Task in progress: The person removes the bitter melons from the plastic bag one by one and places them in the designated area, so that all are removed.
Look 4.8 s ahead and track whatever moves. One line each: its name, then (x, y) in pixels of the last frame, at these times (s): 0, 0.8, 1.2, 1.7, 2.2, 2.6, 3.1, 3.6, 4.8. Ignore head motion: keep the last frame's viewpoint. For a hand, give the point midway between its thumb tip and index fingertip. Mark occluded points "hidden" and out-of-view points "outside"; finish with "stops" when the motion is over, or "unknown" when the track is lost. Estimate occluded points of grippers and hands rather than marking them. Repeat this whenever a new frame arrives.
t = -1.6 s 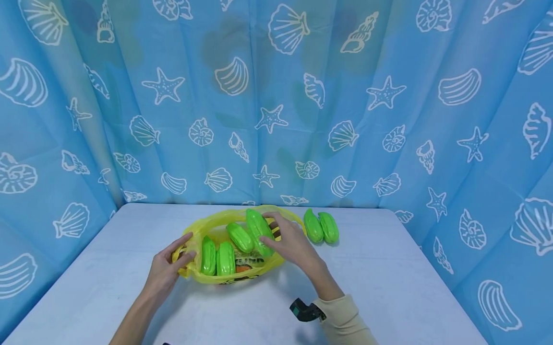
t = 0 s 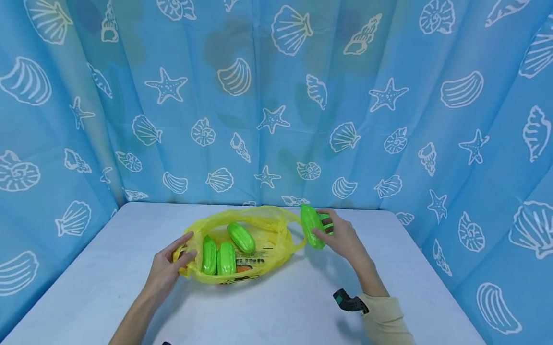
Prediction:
green bitter melon: (313, 226) (334, 223) (343, 221) (350, 221) (349, 226) (347, 229) stops
right hand: (318, 219) (339, 215) (348, 212) (355, 213) (354, 218) (353, 220) stops

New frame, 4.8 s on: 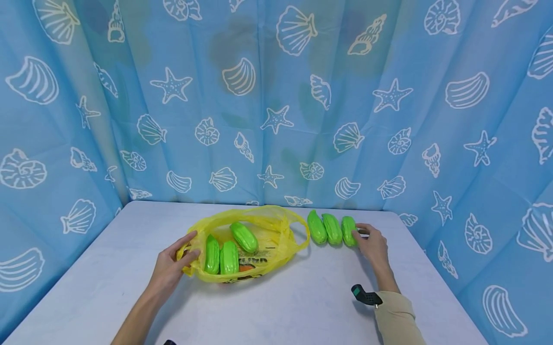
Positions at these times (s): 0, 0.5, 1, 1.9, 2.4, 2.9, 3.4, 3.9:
right hand: (356, 226) (357, 223) (354, 216) (336, 215) (317, 222) (304, 230) (294, 238) (286, 243)

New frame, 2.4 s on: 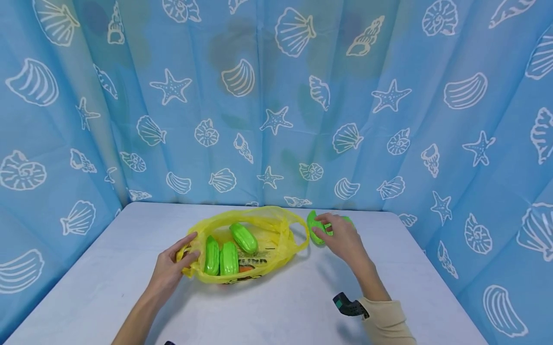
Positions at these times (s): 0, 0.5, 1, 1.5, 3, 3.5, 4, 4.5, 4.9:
right hand: (317, 222) (304, 231) (293, 239) (285, 244) (262, 233) (256, 230) (252, 226) stops

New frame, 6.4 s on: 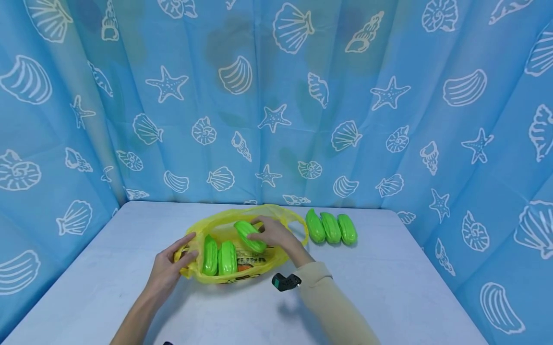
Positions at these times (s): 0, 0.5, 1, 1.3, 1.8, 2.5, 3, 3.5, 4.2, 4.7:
green bitter melon: (250, 237) (258, 238) (269, 236) (278, 237) (292, 239) (308, 243) (319, 249) (325, 258) stops
right hand: (255, 228) (261, 228) (274, 226) (282, 227) (294, 229) (312, 233) (320, 238) (326, 247) stops

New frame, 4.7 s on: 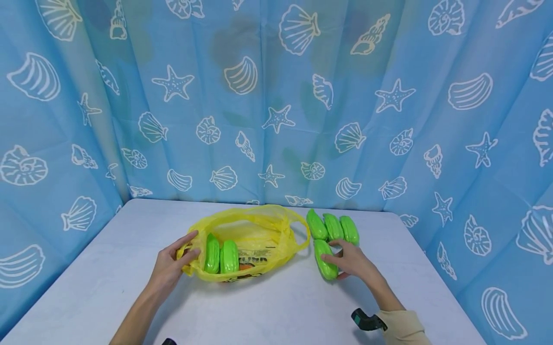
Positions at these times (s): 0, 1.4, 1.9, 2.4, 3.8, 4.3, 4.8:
right hand: (328, 247) (328, 243) (323, 235) (310, 232) (270, 234) (259, 240) (251, 247)

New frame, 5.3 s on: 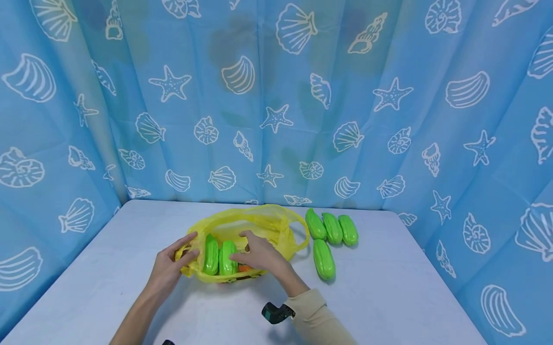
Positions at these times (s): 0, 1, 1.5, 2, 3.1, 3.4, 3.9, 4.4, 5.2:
green bitter melon: (228, 258) (228, 258) (228, 258) (228, 258) (239, 252) (244, 249) (256, 244) (272, 242) (300, 244)
right hand: (241, 243) (234, 245) (233, 247) (233, 247) (244, 239) (248, 236) (259, 230) (275, 229) (302, 231)

